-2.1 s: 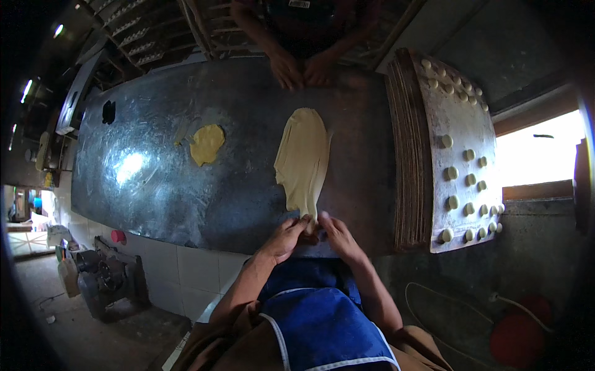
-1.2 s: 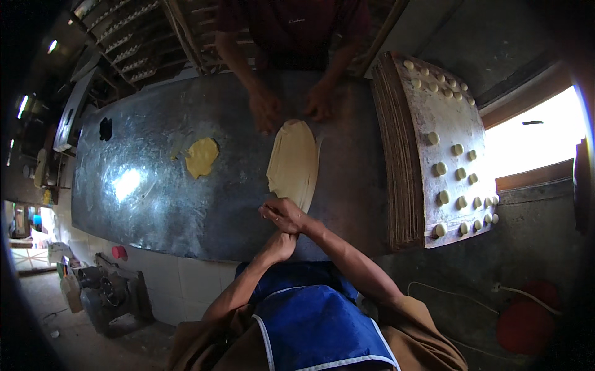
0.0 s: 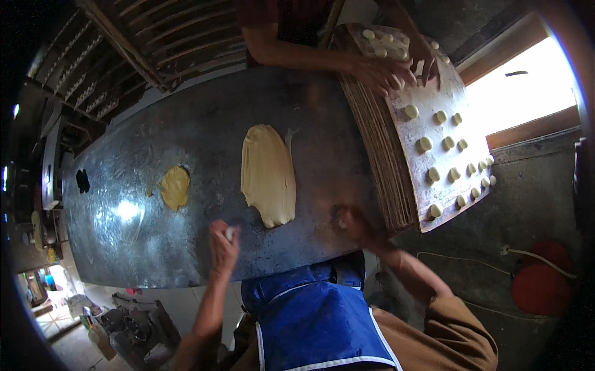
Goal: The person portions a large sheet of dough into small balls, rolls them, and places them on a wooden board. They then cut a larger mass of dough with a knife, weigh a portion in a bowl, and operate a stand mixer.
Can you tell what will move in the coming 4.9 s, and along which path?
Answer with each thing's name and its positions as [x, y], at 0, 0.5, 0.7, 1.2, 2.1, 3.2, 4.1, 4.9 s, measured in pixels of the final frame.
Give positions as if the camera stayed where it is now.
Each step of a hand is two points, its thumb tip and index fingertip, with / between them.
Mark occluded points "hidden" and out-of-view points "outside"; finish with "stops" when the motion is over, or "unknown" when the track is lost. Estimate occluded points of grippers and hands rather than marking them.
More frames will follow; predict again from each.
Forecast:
small dough ball: [230, 233] [224, 235] [222, 236] [223, 241] [467, 121] [239, 194] [221, 241] [417, 128]
small dough ball: [342, 223] [345, 213] [346, 210] [330, 223] [460, 173] hidden hidden [416, 194]
left hand: [236, 228]/[226, 228] [237, 219]/[229, 219] [229, 226]/[222, 224] [234, 238]/[225, 236] [461, 128]/[479, 116] [243, 202]/[240, 189] [219, 234]/[215, 228] [407, 135]/[440, 113]
right hand: [328, 224]/[332, 221] [311, 209]/[319, 203] [332, 214]/[338, 208] [323, 217]/[329, 211] [465, 181]/[490, 160] [350, 236]/[346, 219] [317, 217]/[316, 213] [426, 187]/[437, 165]

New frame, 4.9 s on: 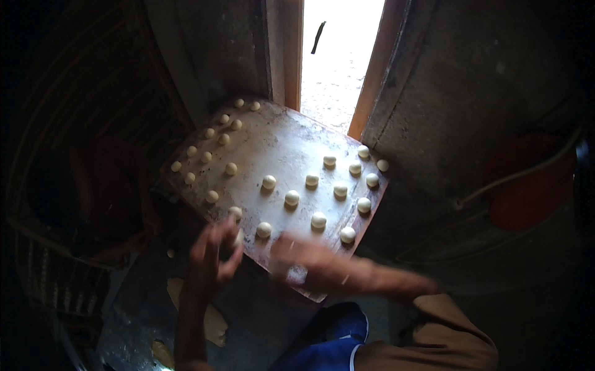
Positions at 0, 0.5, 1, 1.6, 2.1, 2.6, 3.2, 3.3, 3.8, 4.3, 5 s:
large sheet of dough: [206, 317] [206, 317] [206, 317] [195, 317] [192, 325] [194, 314] stops
small dough ball: [236, 237] [285, 156] stops
small dough ball: [296, 274] [299, 144] stops
small dough ball: hidden hidden hidden hidden hidden hidden [221, 361] [222, 362] [225, 367] [221, 369] outside
left hand: [238, 246]/[231, 218] [262, 186]/[242, 151] [239, 353]/[222, 353] [232, 341]/[239, 336] [244, 343]/[252, 342] outside [217, 356]/[198, 355] [226, 349]/[212, 349] [221, 357]/[213, 358] [207, 357]/[204, 360] outside/[218, 369]
right hand: [281, 278]/[268, 260] [306, 147]/[330, 99] [271, 340]/[269, 335] [236, 338]/[243, 337] [220, 368]/[224, 368] [257, 347]/[257, 342] [264, 315]/[266, 307] [247, 329]/[251, 321] [274, 319]/[271, 312] [257, 309]/[255, 302] [274, 317]/[271, 311]

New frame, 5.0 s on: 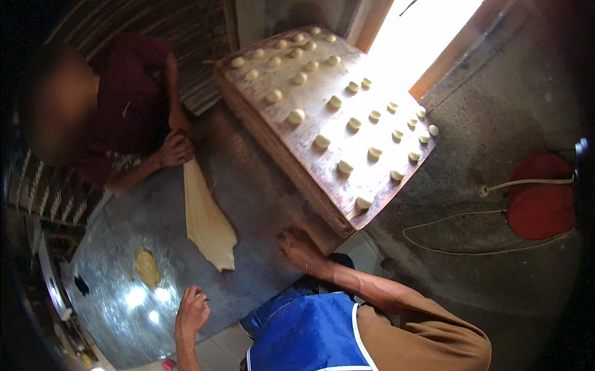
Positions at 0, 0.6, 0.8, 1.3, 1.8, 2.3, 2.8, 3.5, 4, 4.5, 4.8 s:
small dough ball: [201, 299] [344, 125] [383, 79] stops
small dough ball: hidden [439, 67] [404, 98] stops
left hand: [205, 304]/[206, 295] [382, 79]/[388, 53] [383, 83]/[387, 53] [220, 238]/[202, 229] [144, 248]/[131, 245] [174, 260]/[180, 249] [227, 249]/[245, 246] [233, 239]/[237, 247] [255, 277]/[257, 282] [207, 287]/[191, 283] [226, 285]/[212, 283]
right hand: [284, 248]/[283, 241] [430, 72]/[459, 62] [410, 99]/[432, 79] [323, 205]/[288, 192] [230, 252]/[221, 241] [217, 302]/[204, 284] [242, 250]/[235, 238] [262, 291]/[267, 289] [209, 271]/[214, 268] [277, 253]/[275, 238] [277, 265]/[277, 256]

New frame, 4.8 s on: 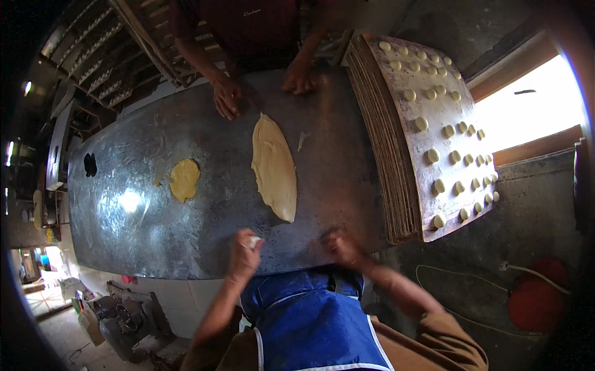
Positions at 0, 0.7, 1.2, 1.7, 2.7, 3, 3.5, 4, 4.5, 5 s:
small dough ball: [253, 241] [246, 245] [254, 245] [264, 245] [250, 243] [243, 241] [231, 238] [257, 233] [434, 187] [434, 187]
small dough ball: [335, 232] [330, 235] [336, 231] [344, 225] hidden hidden [350, 228] [391, 224] [443, 217] [439, 219]
left hand: [259, 235]/[248, 227] [255, 232]/[249, 230] [239, 226]/[231, 224] [265, 244]/[253, 228] [253, 232]/[247, 231] [256, 219]/[251, 221] [238, 231]/[231, 231] [257, 245]/[265, 241] [413, 197]/[434, 172] [282, 216]/[275, 202]
right hand: [318, 239]/[322, 231] [321, 232]/[326, 226] [329, 210]/[334, 203] [275, 253]/[273, 237] [316, 231]/[325, 222] [326, 220]/[329, 216] [335, 223]/[340, 220] [340, 240]/[343, 236] [434, 227]/[468, 214] [324, 242]/[322, 229]

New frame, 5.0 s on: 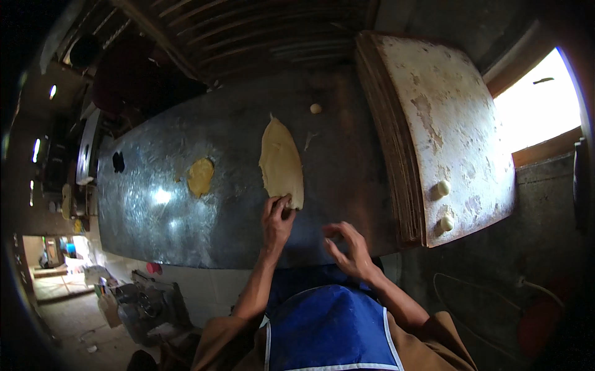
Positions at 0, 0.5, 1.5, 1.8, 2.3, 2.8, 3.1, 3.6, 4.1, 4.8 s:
small dough ball: hidden hidden hidden hidden hidden hidden hidden [259, 226] [482, 194] [475, 193]
small dough ball: hidden hidden hidden hidden hidden [361, 212] [364, 223] [419, 223] [491, 218] [476, 218]
left hand: [293, 211]/[286, 197] [297, 208]/[307, 217] [270, 242]/[267, 236] [260, 209]/[248, 203] [269, 219]/[262, 219] [253, 212]/[246, 209] [249, 221]/[245, 216] [256, 230]/[264, 226] [474, 196]/[500, 184] [282, 232]/[287, 232]
right hand: [327, 239]/[327, 226] [304, 225]/[311, 226] [310, 242]/[310, 229] [327, 208]/[333, 193] [333, 231]/[336, 217] [342, 202]/[346, 197] [352, 220]/[355, 214] [347, 229]/[352, 226] [479, 222]/[512, 219] [297, 214]/[294, 196]

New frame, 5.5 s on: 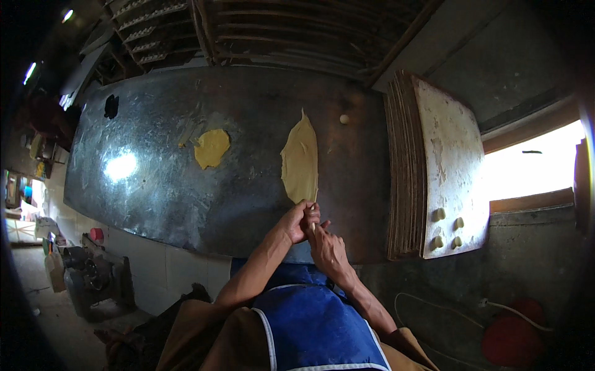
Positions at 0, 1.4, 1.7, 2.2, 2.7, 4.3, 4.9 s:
small dough ball: hidden [255, 223] [247, 218] [234, 210] [230, 215] hidden [475, 214]
small dough ball: hidden [332, 244] [342, 239] [357, 230] hidden [465, 216] [473, 242]
left hand: [310, 202]/[319, 210] [266, 217]/[258, 214] [266, 207]/[261, 206] [242, 202]/[238, 201] [233, 211]/[233, 207] [433, 220]/[448, 195] [294, 228]/[296, 218]
right hand: [309, 238]/[316, 246] [322, 235]/[331, 224] [327, 224]/[334, 216] [338, 227]/[348, 222] [348, 217]/[354, 212] [465, 213]/[477, 204] [301, 209]/[285, 218]

